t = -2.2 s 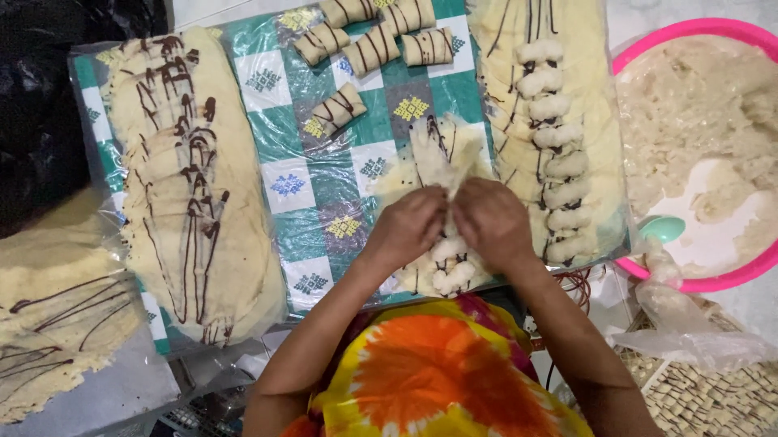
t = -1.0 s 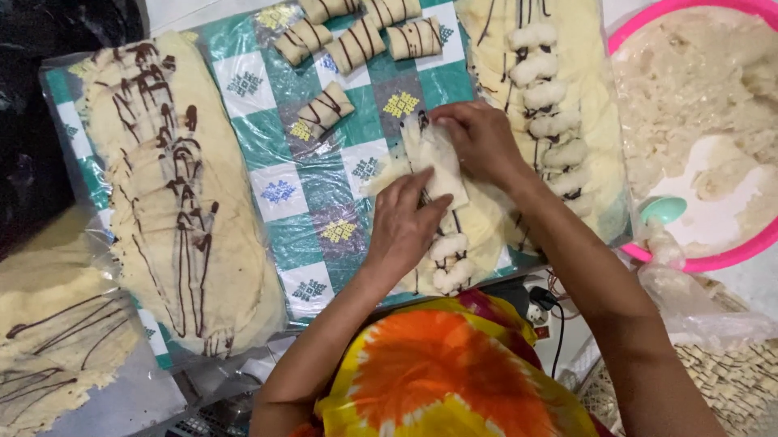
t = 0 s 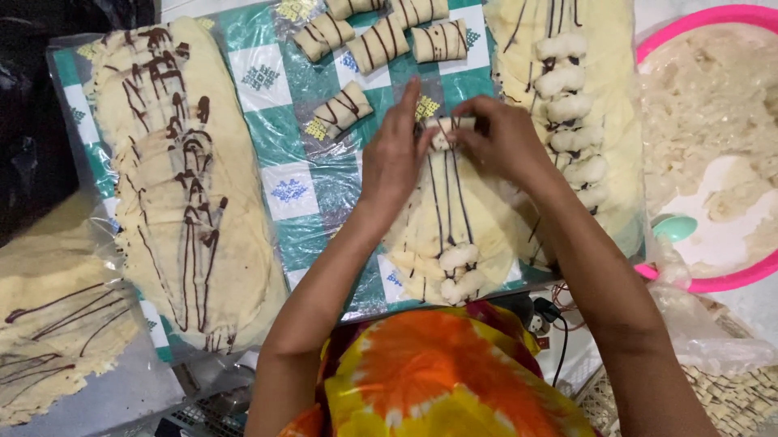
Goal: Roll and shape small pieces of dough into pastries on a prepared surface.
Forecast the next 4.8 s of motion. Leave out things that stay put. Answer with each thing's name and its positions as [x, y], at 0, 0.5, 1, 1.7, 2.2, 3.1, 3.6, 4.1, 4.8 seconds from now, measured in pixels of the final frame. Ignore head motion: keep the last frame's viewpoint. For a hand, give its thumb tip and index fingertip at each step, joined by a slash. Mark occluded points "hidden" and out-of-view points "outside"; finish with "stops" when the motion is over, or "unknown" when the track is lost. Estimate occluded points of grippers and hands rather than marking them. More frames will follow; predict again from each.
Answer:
chocolate-striped crepe roll: [447, 131] [415, 68] [391, 81] stops
left hand: [439, 129]/[413, 81] [413, 86]/[422, 58] [444, 276]/[435, 277] [432, 222]/[429, 215] [458, 262]/[454, 220] [423, 243]/[411, 267] [465, 244]/[461, 232] [430, 241]/[424, 238] [448, 256]/[439, 244]
right hand: [450, 134]/[453, 118] [504, 217]/[495, 204] [485, 262]/[491, 258] [468, 232]/[472, 213] [466, 260]/[462, 221] [498, 225]/[515, 229] [502, 229]/[513, 229] [505, 224]/[517, 228] [460, 250]/[465, 239]

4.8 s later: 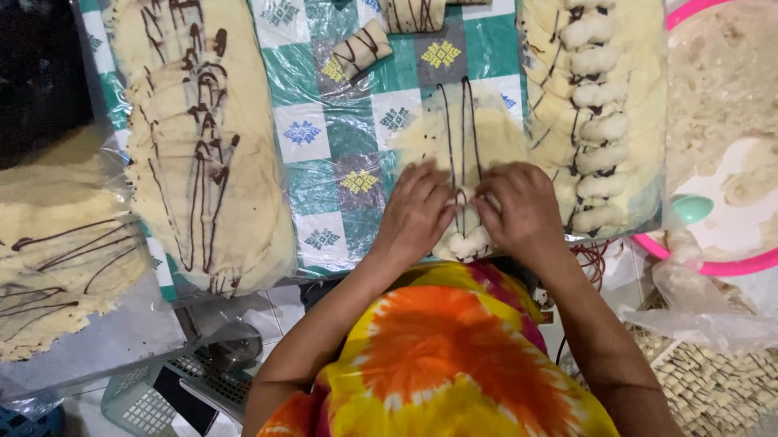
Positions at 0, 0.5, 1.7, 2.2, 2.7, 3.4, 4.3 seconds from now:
left hand: [459, 204]/[451, 191] [453, 217]/[448, 212] [486, 277]/[485, 274] [452, 191]/[445, 180] [453, 213]/[448, 213] [447, 203]/[439, 206] [454, 217]/[449, 206]
right hand: [473, 200]/[478, 189] [492, 215]/[486, 203] [498, 265]/[494, 258] [470, 186]/[469, 172] [487, 215]/[490, 210] [475, 209]/[479, 204] [509, 226]/[504, 215]

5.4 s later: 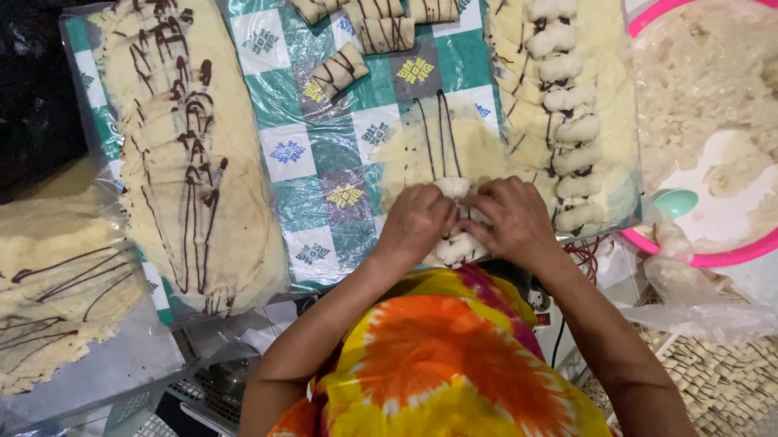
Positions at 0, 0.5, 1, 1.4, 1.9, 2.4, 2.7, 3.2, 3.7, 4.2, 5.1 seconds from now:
chocolate-striped crepe roll: [445, 155] [445, 149] [446, 149] [444, 148] [442, 138] [440, 131] [444, 133] [448, 147] [448, 99] [404, 45] [397, 57]
clear plastic piping bag of filling: [677, 279] [677, 279] [677, 279] [677, 279] [677, 279] [677, 279] [677, 279] [677, 279] [677, 279] [677, 279] outside
left hand: [458, 214]/[446, 212] [457, 193]/[452, 153] [425, 188]/[413, 142] [414, 171]/[408, 184] [439, 185]/[442, 165] [468, 175]/[475, 162] [453, 179]/[459, 164] [450, 165]/[447, 146] [433, 102]/[435, 57] [413, 81]/[426, 36] unknown
right hand: [462, 221]/[468, 204] [470, 162]/[466, 145] [475, 180]/[475, 137] [490, 166]/[507, 177] [439, 182]/[445, 172] [451, 108]/[451, 87] [457, 105]/[459, 93] [461, 169]/[458, 143] [455, 109]/[455, 77] [705, 187]/[746, 172] outside/[752, 195]

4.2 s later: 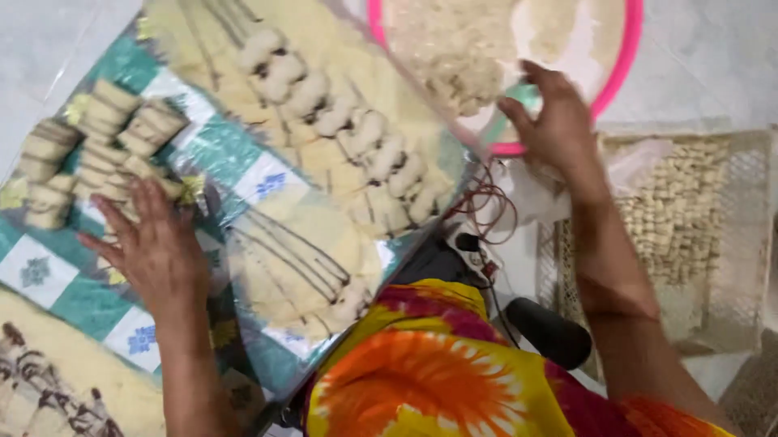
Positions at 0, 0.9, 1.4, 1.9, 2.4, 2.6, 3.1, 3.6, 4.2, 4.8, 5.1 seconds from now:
chocolate-striped crepe roll: [295, 261] [295, 261] [295, 261] [295, 261] [295, 261] [295, 261] [295, 261] [291, 256] [272, 246] [286, 257] [292, 245]
clear plastic piping bag of filling: [596, 170] [545, 37] [384, 221] [408, 201] [465, 181] [525, 62] [561, 138] [544, 152] stops
right hand: [497, 110]/[520, 71] [543, 136]/[481, 159] [288, 285]/[297, 277] [338, 222]/[364, 219] [493, 150]/[500, 135] [601, 132]/[600, 112] [604, 135]/[557, 109] [358, 266]/[356, 262] [318, 247]/[299, 235] [342, 226]/[346, 216] [336, 225]/[361, 211]

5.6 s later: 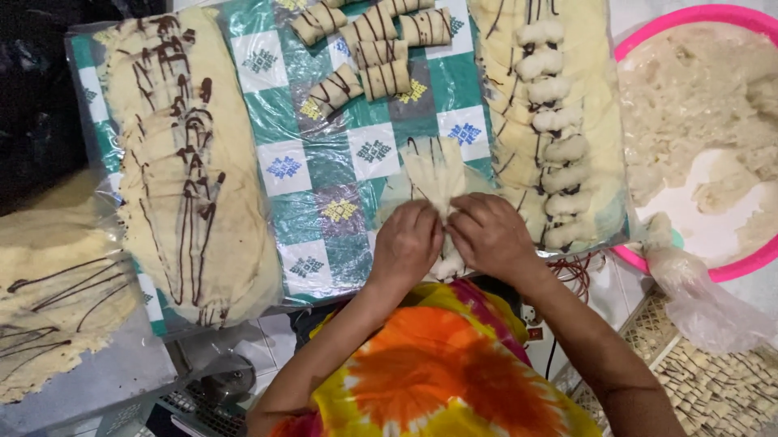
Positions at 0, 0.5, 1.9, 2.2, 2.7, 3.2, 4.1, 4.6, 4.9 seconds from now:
chocolate-striped crepe roll: [435, 176] [429, 174] [436, 131] [386, 111] [382, 117] stops
chocolate-striped crepe roll: hidden [469, 235] [469, 235] [435, 216] [433, 203] stops
left hand: [442, 226]/[439, 210] [458, 223]/[460, 207] [426, 145]/[424, 108] [412, 162]/[410, 126] [442, 258]/[433, 230] [451, 275]/[418, 222] [445, 253]/[444, 243] [445, 243]/[449, 231] [431, 245]/[435, 232]
right hand: [447, 226]/[451, 218] [448, 149]/[444, 140] [448, 118]/[454, 105] [460, 274]/[467, 261] [447, 226]/[453, 213] [453, 256]/[461, 217] [463, 236]/[467, 230] [442, 176]/[440, 162] [450, 167]/[450, 161]

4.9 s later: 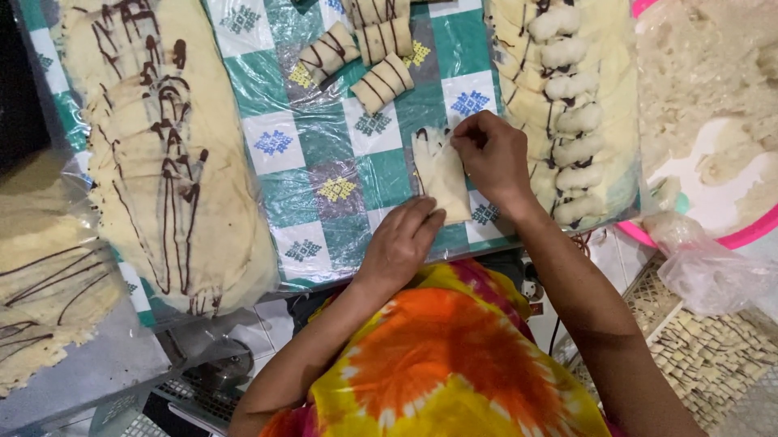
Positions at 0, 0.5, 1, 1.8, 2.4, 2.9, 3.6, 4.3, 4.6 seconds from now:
chocolate-striped crepe roll: [382, 83] [382, 83] [382, 83] [382, 83] [373, 82] [420, 108] [427, 144] [428, 123] [394, 102]
chocolate-striped crepe roll: [441, 176] [441, 174] [441, 174] [445, 138] [449, 42] stops
chocolate-striped crepe roll: [327, 53] [327, 53] [327, 53] [327, 53] [327, 53] [327, 53] [327, 53] [345, 56] [358, 101]
left hand: [439, 223]/[443, 210] [459, 227]/[466, 212] [445, 224]/[447, 207] [427, 132]/[430, 92] [424, 65]/[431, 36] [393, 100]/[412, 91] [431, 160]/[421, 125] [356, 73]/[344, 52] [358, 87]/[364, 63]
right hand: [458, 139]/[457, 131] [460, 135]/[459, 131] [458, 167]/[464, 143] [445, 135]/[462, 101] [486, 83]/[486, 60] [462, 129]/[450, 109] [457, 107]/[437, 126] [406, 143]/[428, 102] [373, 116]/[406, 58]

